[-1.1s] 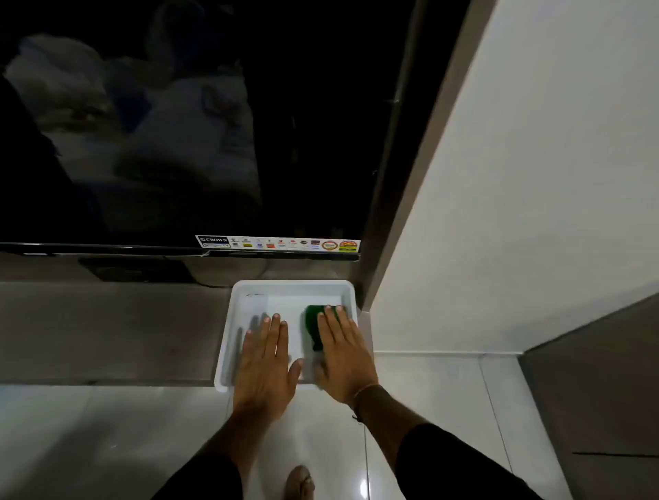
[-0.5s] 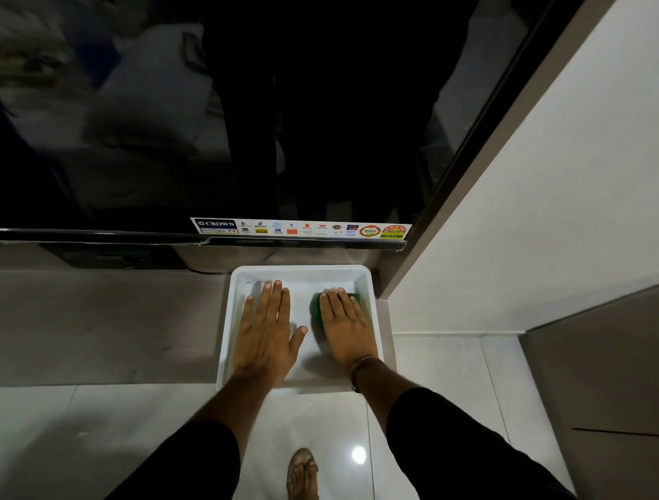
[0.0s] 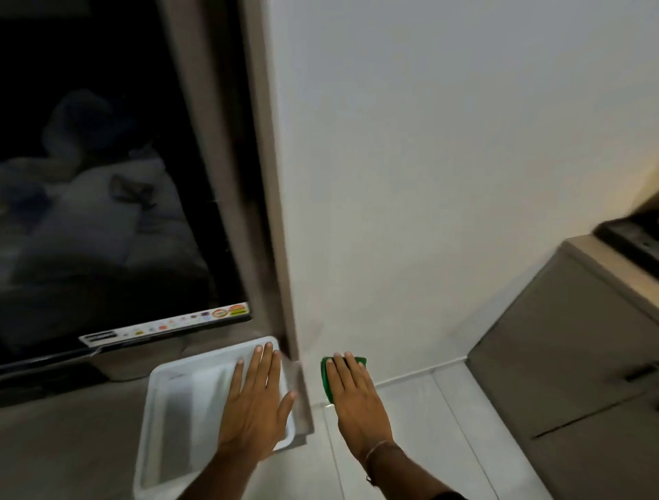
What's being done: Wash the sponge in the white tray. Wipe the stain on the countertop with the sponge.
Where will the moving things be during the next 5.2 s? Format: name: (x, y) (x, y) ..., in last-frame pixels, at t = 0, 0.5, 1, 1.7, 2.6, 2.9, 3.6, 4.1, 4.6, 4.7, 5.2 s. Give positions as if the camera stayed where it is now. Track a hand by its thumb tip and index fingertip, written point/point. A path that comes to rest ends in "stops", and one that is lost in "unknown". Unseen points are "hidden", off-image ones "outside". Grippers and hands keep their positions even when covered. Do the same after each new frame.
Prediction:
green sponge: (342, 377) outside outside outside outside outside outside outside outside outside outside
left hand: (302, 386)/(281, 363) (649, 442)/(598, 378) outside outside stops
right hand: (354, 404)/(340, 361) outside outside outside outside outside outside outside outside outside outside

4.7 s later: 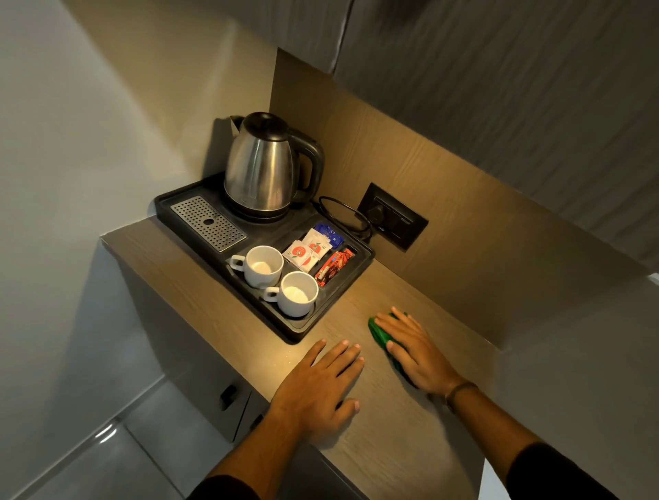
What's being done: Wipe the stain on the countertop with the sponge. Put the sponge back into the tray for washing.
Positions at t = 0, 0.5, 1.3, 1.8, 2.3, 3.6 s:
green sponge: (389, 335) (431, 353) (418, 432) (407, 441) outside hidden
left hand: (360, 397)/(363, 354) (360, 397)/(363, 354) (357, 401)/(359, 358) (313, 440)/(315, 380) outside unknown
right hand: (389, 338)/(378, 316) (425, 352)/(424, 329) (395, 440)/(414, 398) (383, 449)/(400, 406) outside unknown

